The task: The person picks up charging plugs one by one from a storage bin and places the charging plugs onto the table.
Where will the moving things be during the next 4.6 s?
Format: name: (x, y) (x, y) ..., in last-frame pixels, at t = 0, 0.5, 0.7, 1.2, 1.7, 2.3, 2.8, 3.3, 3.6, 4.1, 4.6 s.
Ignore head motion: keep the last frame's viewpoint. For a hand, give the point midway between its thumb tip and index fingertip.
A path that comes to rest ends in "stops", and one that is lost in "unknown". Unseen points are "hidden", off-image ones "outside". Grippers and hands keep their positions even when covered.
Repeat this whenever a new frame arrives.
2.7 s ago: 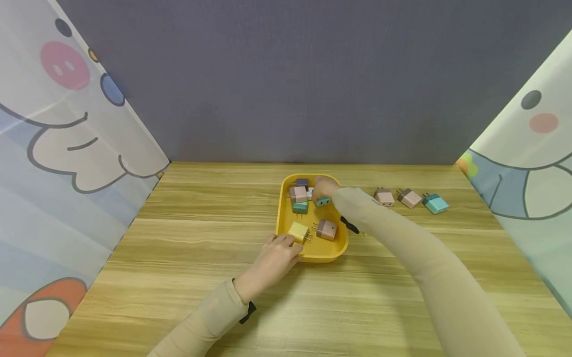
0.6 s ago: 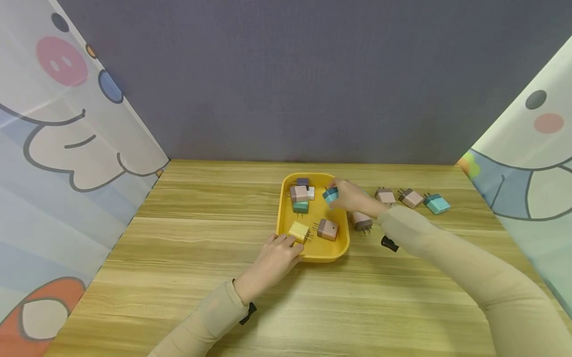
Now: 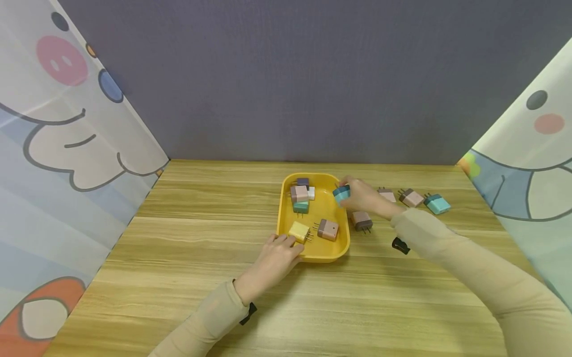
teal charging plug: (341, 194) (356, 194) (361, 197) (373, 203) (380, 207) (385, 213) (386, 218) stops
right hand: (343, 194) (358, 196) (363, 198) (376, 203) (382, 207) (388, 212) (389, 217) stops

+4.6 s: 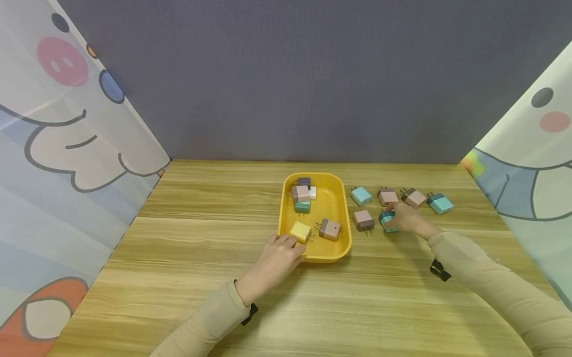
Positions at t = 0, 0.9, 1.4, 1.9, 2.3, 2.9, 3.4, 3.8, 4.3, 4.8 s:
right hand: (389, 221) (389, 219) (388, 211) (379, 203) (368, 198) (349, 196) (334, 199) (323, 203) (313, 212) (304, 223)

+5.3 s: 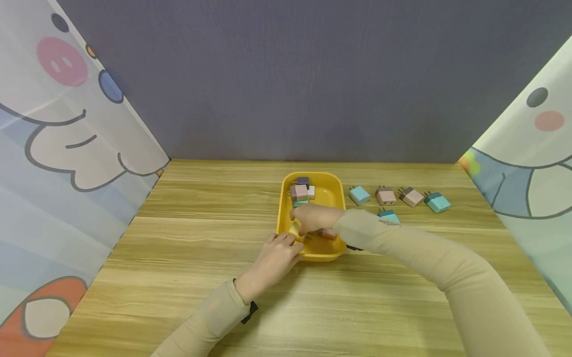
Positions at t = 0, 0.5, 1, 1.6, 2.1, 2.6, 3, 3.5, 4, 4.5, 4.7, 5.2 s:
yellow charging plug: (296, 230) (294, 231) hidden hidden hidden (298, 226) (300, 225) (305, 222) (310, 218) (316, 212) (320, 210) (329, 206)
right hand: (294, 231) (291, 233) (293, 234) (298, 238) (296, 235) (297, 232) (300, 231) (303, 228) (308, 222) (314, 216) (318, 213) (327, 209)

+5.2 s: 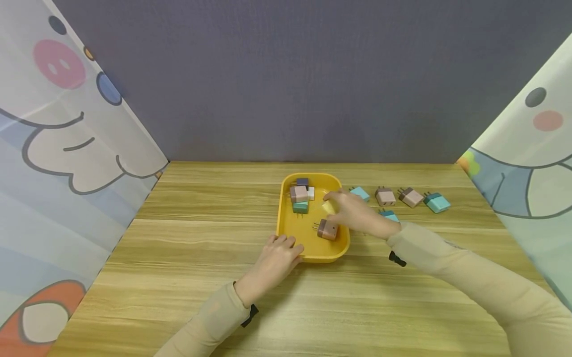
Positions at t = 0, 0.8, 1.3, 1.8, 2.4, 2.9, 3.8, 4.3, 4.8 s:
yellow charging plug: (329, 207) (347, 205) (359, 205) (370, 205) (385, 205) (397, 206) (411, 211) (414, 215) (416, 220)
right hand: (327, 210) (348, 205) (357, 205) (372, 205) (387, 206) (401, 207) (416, 212) (419, 216) (419, 220)

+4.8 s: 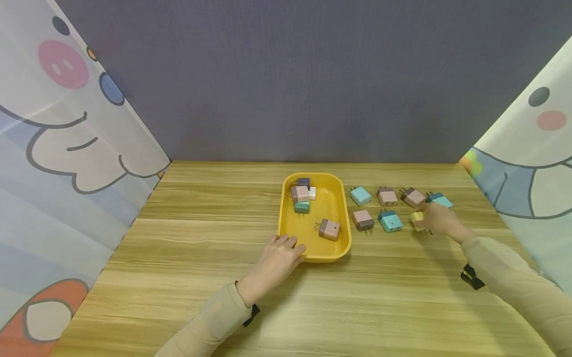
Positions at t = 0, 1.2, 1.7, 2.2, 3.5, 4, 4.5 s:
right hand: (421, 220) (420, 221) (419, 220) (419, 220) (396, 202) (380, 197) (367, 192)

